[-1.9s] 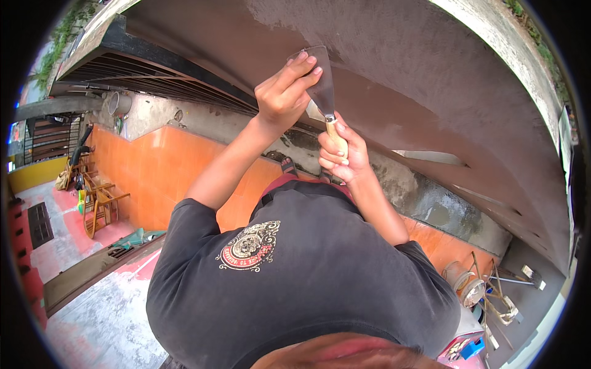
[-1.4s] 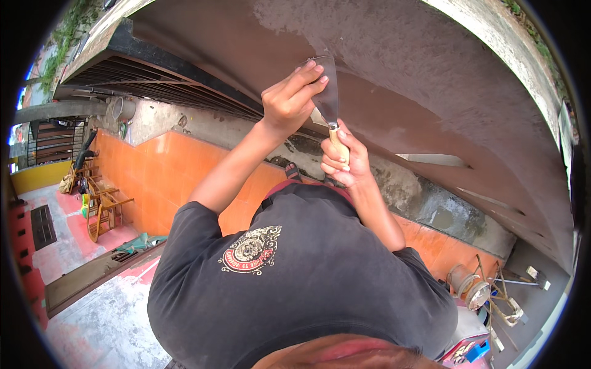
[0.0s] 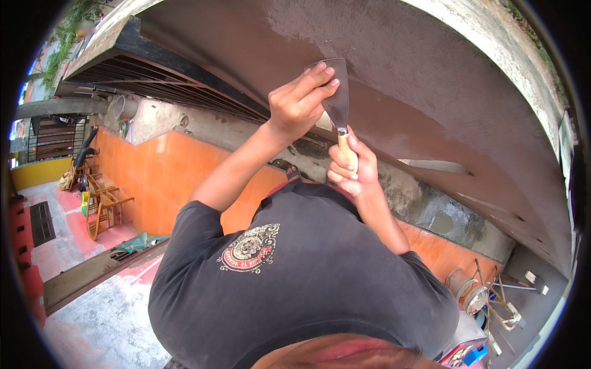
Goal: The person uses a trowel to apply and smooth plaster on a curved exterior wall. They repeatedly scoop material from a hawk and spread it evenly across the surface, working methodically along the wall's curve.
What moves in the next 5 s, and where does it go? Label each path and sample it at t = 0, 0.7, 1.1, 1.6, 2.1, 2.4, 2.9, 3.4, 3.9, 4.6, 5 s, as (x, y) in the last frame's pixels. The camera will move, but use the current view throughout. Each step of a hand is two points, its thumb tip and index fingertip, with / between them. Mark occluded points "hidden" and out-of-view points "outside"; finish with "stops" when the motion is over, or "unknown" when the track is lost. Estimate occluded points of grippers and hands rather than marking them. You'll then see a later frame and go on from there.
metal scraper with wooden handle: (340, 118) (345, 121) (396, 127) (408, 118) (386, 123) (391, 113) (368, 157) (371, 157) (424, 182) (425, 182) (394, 172)
left hand: (313, 86)/(333, 81) (320, 94)/(337, 86) (334, 127)/(347, 123) (328, 142)/(335, 142) (339, 153)/(343, 155) (329, 155)/(332, 157) (329, 190)/(335, 191) (326, 192)/(330, 192) (388, 212)/(389, 211) (392, 222)/(383, 222) (358, 209)/(346, 212)
right hand: (349, 135)/(337, 121) (355, 137)/(344, 124) (408, 151)/(396, 135) (425, 141)/(412, 128) (404, 140)/(394, 132) (407, 130)/(399, 125) (374, 175)/(371, 164) (373, 174)/(369, 167) (426, 201)/(422, 192) (427, 199)/(423, 192) (400, 193)/(394, 183)

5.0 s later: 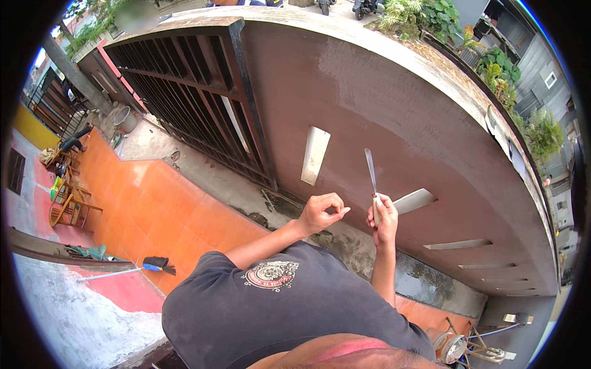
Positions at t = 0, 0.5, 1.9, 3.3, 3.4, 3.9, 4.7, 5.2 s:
metal scraper with wooden handle: (374, 184) (337, 165) (312, 166) (276, 262) (276, 264) (295, 231) (357, 167) (361, 164)
left hand: (346, 211)/(337, 211) (308, 201)/(304, 200) (301, 208)/(296, 210) (282, 262)/(292, 254) (282, 264)/(293, 257) (275, 254)/(270, 237) (324, 161)/(320, 155) (351, 149)/(355, 146)
right hand: (379, 200)/(374, 195) (344, 178)/(338, 176) (325, 175)/(320, 175) (311, 277)/(287, 263) (309, 282)/(286, 267) (324, 251)/(301, 233) (370, 194)/(359, 171) (370, 175)/(359, 169)

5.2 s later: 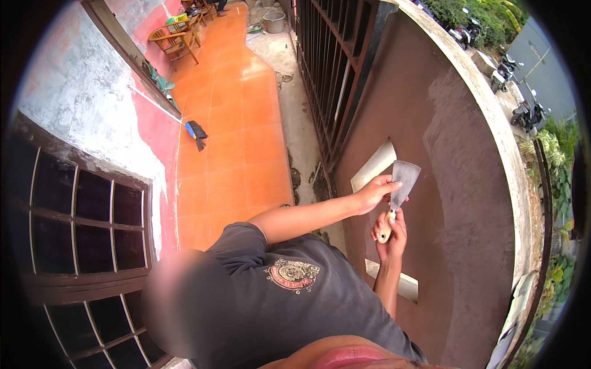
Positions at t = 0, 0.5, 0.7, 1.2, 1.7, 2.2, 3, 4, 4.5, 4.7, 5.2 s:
metal scraper with wooden handle: (395, 203) (400, 202) (401, 203) (408, 215) (409, 214) (407, 214) (411, 195) (407, 186) (407, 181) (406, 185) (403, 185)
left hand: (400, 183)/(405, 186) (398, 177)/(405, 180) (397, 174)/(403, 171) outside/(342, 5) outside/(343, 4) (392, 142)/(396, 142) (422, 158)/(420, 171) (424, 155)/(420, 167) (422, 150)/(420, 163) (422, 153)/(419, 166) (419, 155)/(415, 167)
right hand: (392, 218)/(390, 205) (396, 217)/(394, 204) (397, 218)/(396, 207) (402, 230)/(401, 218) (403, 229)/(403, 218) (404, 229)/(409, 209) (411, 201)/(414, 185) (406, 192)/(410, 180) stops

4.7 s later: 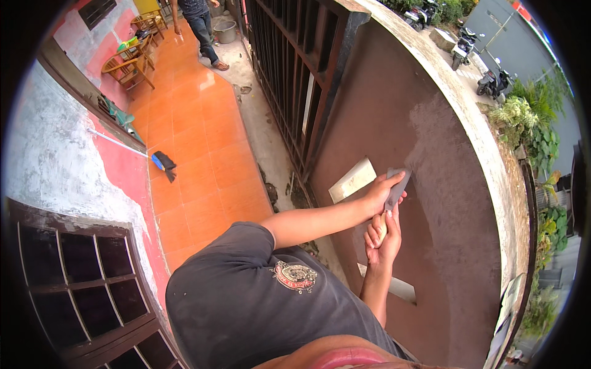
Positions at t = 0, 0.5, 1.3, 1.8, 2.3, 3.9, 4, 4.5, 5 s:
metal scraper with wooden handle: (390, 205) (387, 205) (385, 198) (391, 197) (360, 196) (391, 221) (393, 218) (392, 210) (392, 212)
left hand: (403, 170)/(400, 180) (400, 172)/(395, 181) (397, 165)/(393, 175) (381, 184)/(382, 172) (363, 185)/(366, 175) (393, 202)/(401, 200) (394, 198)/(402, 196) (393, 188)/(400, 187) (394, 189)/(401, 188)
right hand: (390, 213)/(391, 197) (390, 213)/(390, 197) (389, 208)/(388, 192) (392, 210)/(393, 193) (360, 207)/(363, 189) (392, 232)/(394, 213) (394, 227)/(396, 208) (394, 220)/(395, 201) (394, 219)/(395, 202)

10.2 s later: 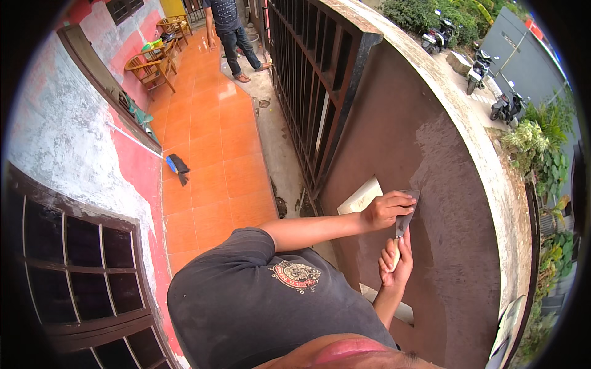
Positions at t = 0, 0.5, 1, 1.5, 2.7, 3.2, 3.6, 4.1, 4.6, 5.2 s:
metal scraper with wooden handle: (400, 231) (400, 231) (400, 231) (395, 231) (390, 230) (390, 226) (390, 225) (389, 227) (391, 219) (386, 224)
left hand: (401, 210)/(410, 209) (404, 211)/(409, 209) (399, 211)/(409, 210) (397, 208)/(408, 208) (397, 211)/(404, 210) (396, 207)/(402, 205) (396, 207)/(401, 205) (394, 208)/(401, 208) (396, 200)/(401, 199) (390, 206)/(397, 207)
right hand: (403, 240)/(402, 222) (403, 239)/(403, 223) (402, 240)/(403, 223) (398, 238)/(400, 221) (392, 236)/(394, 225) (392, 232)/(394, 219) (392, 233)/(395, 219) (391, 234)/(392, 222) (394, 229)/(395, 213) (388, 233)/(390, 219)

